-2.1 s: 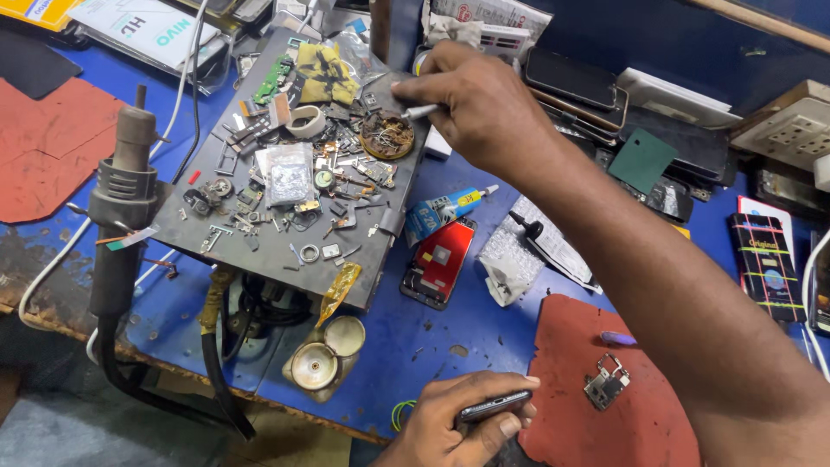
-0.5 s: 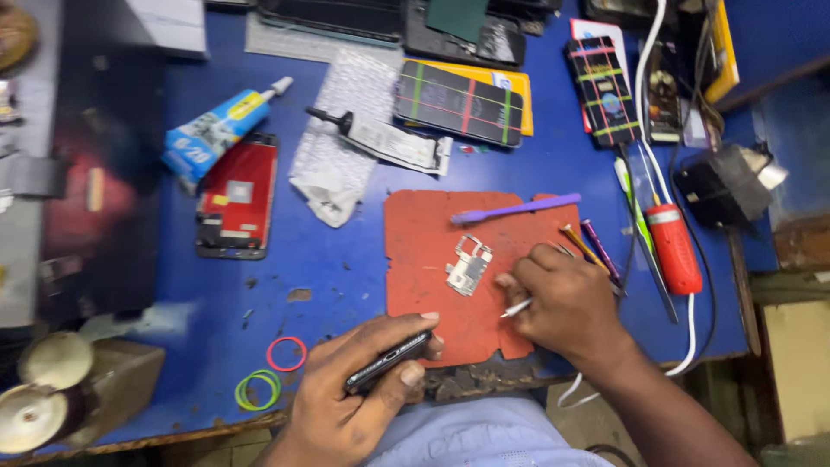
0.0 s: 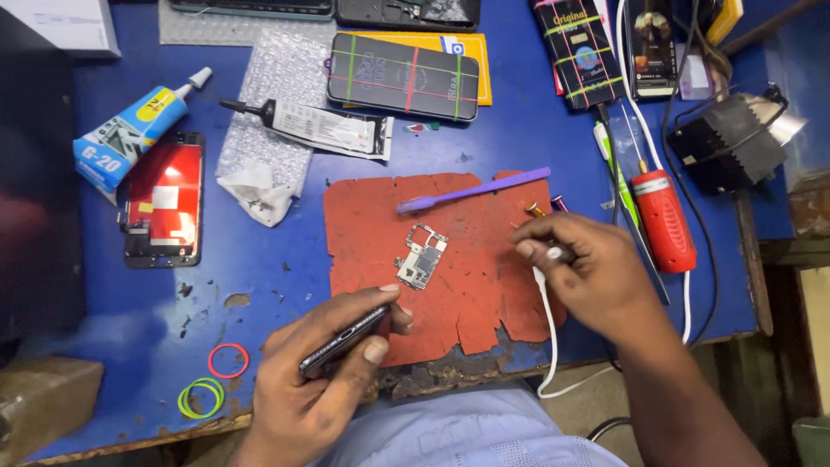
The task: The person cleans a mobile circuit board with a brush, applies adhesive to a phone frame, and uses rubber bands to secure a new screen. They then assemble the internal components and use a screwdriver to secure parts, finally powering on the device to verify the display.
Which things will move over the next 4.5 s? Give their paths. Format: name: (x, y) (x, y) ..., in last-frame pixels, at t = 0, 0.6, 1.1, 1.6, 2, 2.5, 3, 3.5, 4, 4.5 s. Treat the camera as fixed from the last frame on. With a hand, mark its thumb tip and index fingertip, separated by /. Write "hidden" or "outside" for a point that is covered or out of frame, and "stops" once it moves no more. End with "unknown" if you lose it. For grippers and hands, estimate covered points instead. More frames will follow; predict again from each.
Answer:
black smartphone: (345, 341) (359, 327) (376, 323) (438, 342) (434, 336) (430, 336) (430, 335) (429, 334) (421, 347) (414, 356)
silver precision screwdriver: (558, 254) (478, 305) (534, 270) (553, 323) (536, 306) (532, 306) (525, 309) (536, 273) (559, 295) (528, 295)
left hand: (380, 341)/(388, 293) (392, 328)/(397, 279) (405, 320)/(415, 278) (466, 346)/(462, 321) (466, 343)/(456, 321) (463, 343)/(452, 323) (463, 341)/(449, 325) (458, 340)/(454, 315) (451, 347)/(463, 303) (451, 356)/(456, 317)
right hand: (525, 249)/(519, 241) (478, 307)/(470, 275) (506, 252)/(510, 250) (483, 315)/(479, 318) (474, 314)/(473, 322) (470, 317)/(467, 318) (466, 319)/(465, 315) (472, 309)/(456, 307) (560, 305)/(604, 246) (511, 329)/(568, 244)

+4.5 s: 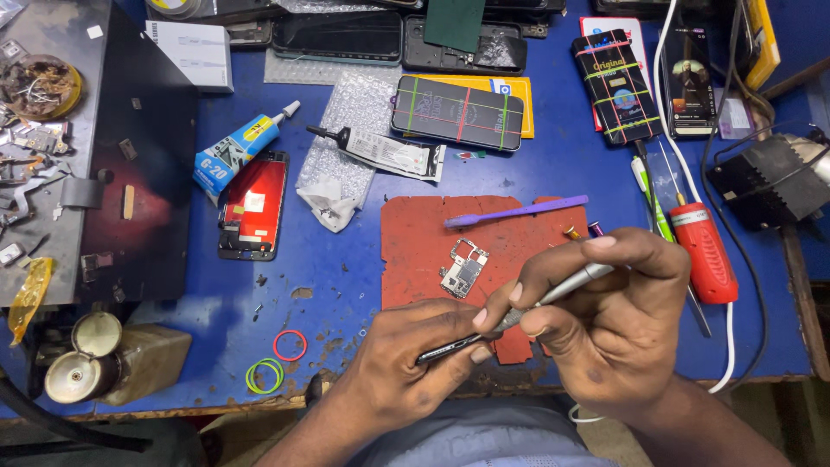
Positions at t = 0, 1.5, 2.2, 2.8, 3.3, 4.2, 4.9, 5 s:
black smartphone: (449, 349) (473, 355) (477, 357) (476, 360) (461, 343) (451, 342) (447, 338) (445, 338)
silver precision screwdriver: (551, 293) (551, 344) (543, 354) (535, 362) (582, 269) (519, 289) (514, 295) (512, 292)
left hand: (482, 354)/(489, 319) (500, 359)/(515, 323) (500, 363)/(516, 325) (499, 368)/(517, 329) (488, 347)/(499, 310) (476, 343)/(493, 305) stops
right hand: (535, 324)/(588, 249) (577, 352)/(593, 296) (598, 400)/(568, 337) (589, 422)/(567, 358) (562, 276)/(562, 253) (510, 294)/(519, 287) (508, 304)/(514, 294) (508, 299)/(514, 293)

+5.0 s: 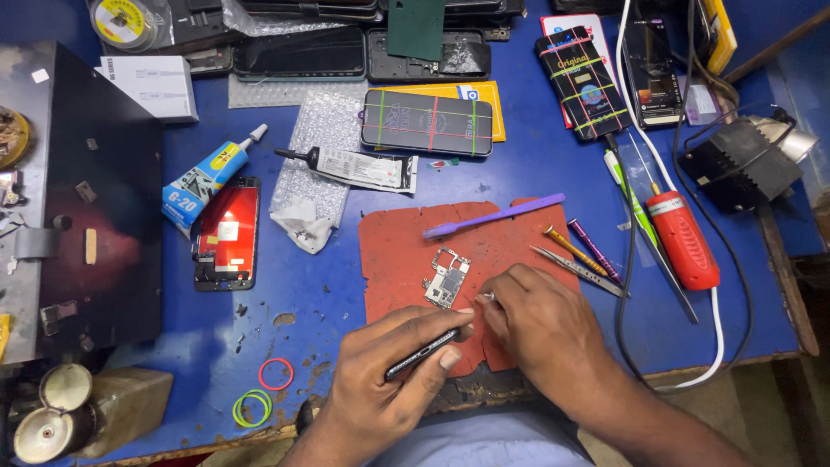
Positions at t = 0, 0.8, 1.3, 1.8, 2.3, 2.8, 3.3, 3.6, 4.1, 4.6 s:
black smartphone: (423, 353) (419, 353) (420, 354) (424, 356) (446, 365) (445, 365) (444, 365) (444, 364) (451, 354) (441, 367)
silver precision screwdriver: (489, 297) (484, 289) (499, 288) (484, 286) (505, 317) (500, 323) (498, 325) (500, 339) (515, 260) (538, 318)
left hand: (452, 352)/(464, 312) (446, 350)/(460, 313) (446, 352)/(460, 316) (452, 353)/(465, 319) (477, 366)/(472, 345) (477, 372)/(465, 359) (476, 372)/(463, 361) (473, 369)/(454, 363) (482, 360)/(479, 338) (480, 370)/(485, 340)
right hand: (485, 305)/(491, 298) (484, 296)/(495, 283) (488, 298)/(491, 287) (484, 293)/(492, 282) (483, 337)/(484, 333) (470, 352)/(473, 348) (469, 356)/(473, 350) (472, 364)/(472, 347) (516, 295)/(480, 250) (556, 319)/(587, 260)

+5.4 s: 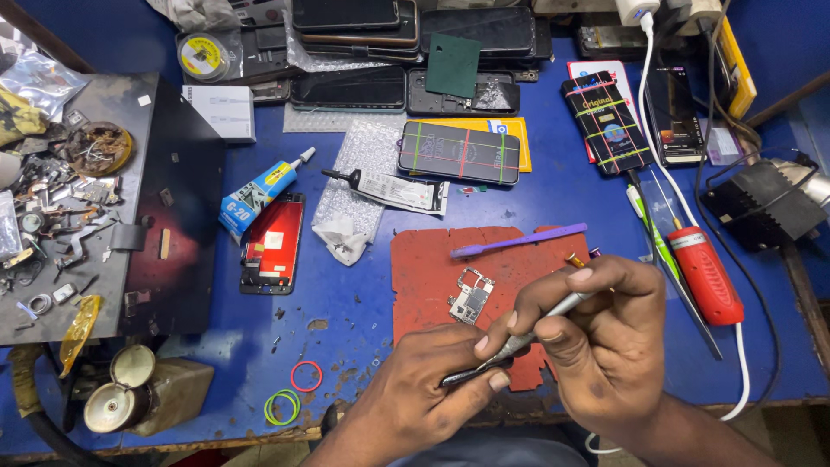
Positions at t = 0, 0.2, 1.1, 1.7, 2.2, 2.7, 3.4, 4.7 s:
black smartphone: (467, 375) (468, 378) (474, 382) (482, 381) (482, 377) (437, 344) (489, 306) (466, 308)
silver precision screwdriver: (538, 326) (531, 373) (543, 373) (536, 388) (538, 387) (595, 299) hidden (581, 297)
left hand: (503, 382)/(497, 359) (499, 382)/(508, 354) (507, 387)/(523, 356) (506, 391)/(528, 354) (501, 387)/(525, 350) (422, 299)/(454, 276) (400, 306)/(451, 281) (408, 329)/(478, 292)
right hand: (548, 334)/(575, 280) (546, 418)/(558, 354) (572, 393)/(571, 339) (576, 410)/(569, 359) (576, 418)/(578, 364) (603, 310)/(607, 300) (544, 304)/(545, 260) (498, 358)/(481, 290)

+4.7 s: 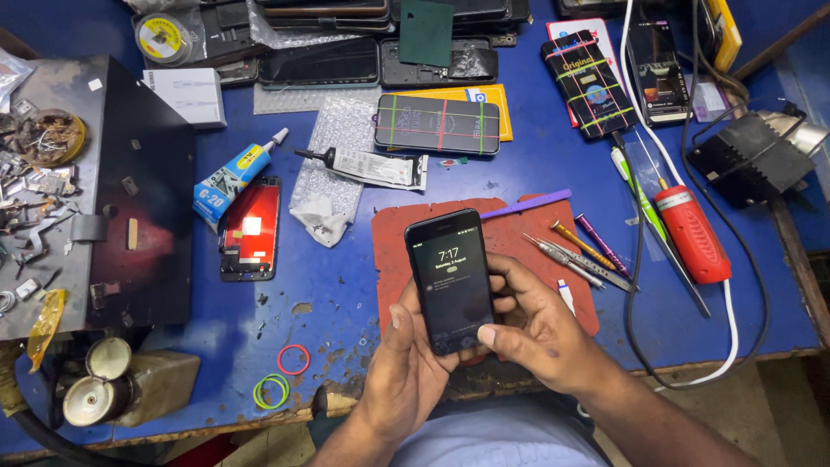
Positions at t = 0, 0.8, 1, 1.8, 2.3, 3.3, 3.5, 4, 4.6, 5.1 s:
black smartphone: (450, 282) (449, 278) (450, 279) (495, 291) (536, 253) (684, 231) outside (753, 255) (761, 259) (761, 259)
purple brush: (516, 208) (516, 208) (516, 208) (516, 208) (516, 208) (516, 208) (516, 208) (516, 208) (516, 208) (477, 195)
small phone circuit board: (462, 272) (462, 272) (462, 272) (462, 272) (462, 272) (472, 266) (465, 273) (446, 277) stops
left hand: (388, 305)/(462, 264) (384, 304)/(462, 263) (385, 305)/(457, 262) (422, 326)/(468, 255) (280, 402)/(308, 323) (462, 292)/(468, 236) (447, 296)/(465, 241) (395, 326)/(392, 278) (297, 313)/(284, 277) (253, 286)/(244, 258)
right hand: (485, 330)/(466, 263) (475, 346)/(473, 257) (476, 346)/(473, 258) (519, 285)/(478, 272) (555, 257)/(531, 227) (739, 244)/(687, 206) outside (736, 285)/(793, 239) (573, 239)/(570, 213) (488, 215)/(482, 196)

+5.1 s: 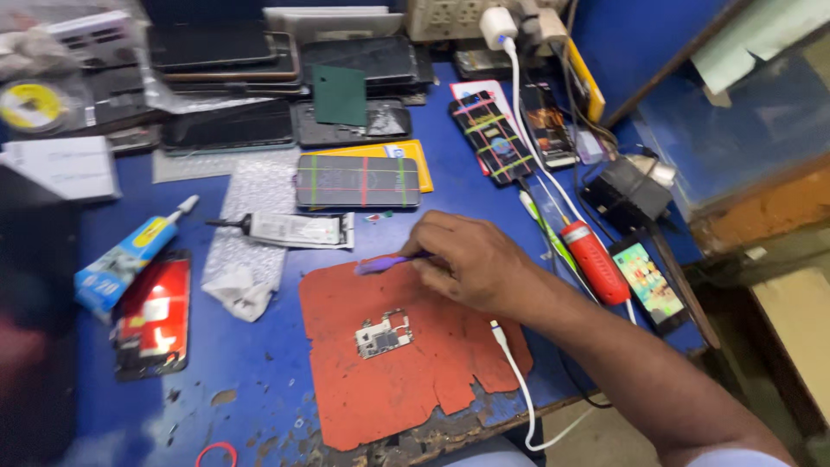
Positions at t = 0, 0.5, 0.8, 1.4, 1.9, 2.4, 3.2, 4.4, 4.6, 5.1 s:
purple brush: (405, 259) (402, 307) (400, 294) (391, 311) (393, 305) (398, 320) (389, 333) (371, 307) (392, 263) (416, 227)
red rubber band: (217, 457) hidden hidden hidden hidden hidden outside (90, 361) stops
green rubber bands: hidden hidden hidden hidden hidden hidden outside (100, 417) stops
left hand: (155, 399)/(141, 367) (334, 266)/(339, 251) (341, 328)/(358, 314) (334, 336)/(355, 324) (336, 335)/(355, 324) (306, 302)/(320, 274) outside outside outside outside
right hand: (418, 272)/(410, 255) (416, 308)/(410, 300) (429, 301)/(416, 301) (438, 314)/(414, 305) (434, 306)/(416, 302) (429, 308)/(413, 303) (413, 309)/(395, 313) (386, 285)/(381, 270) (411, 248)/(406, 232) (436, 220)/(431, 205)

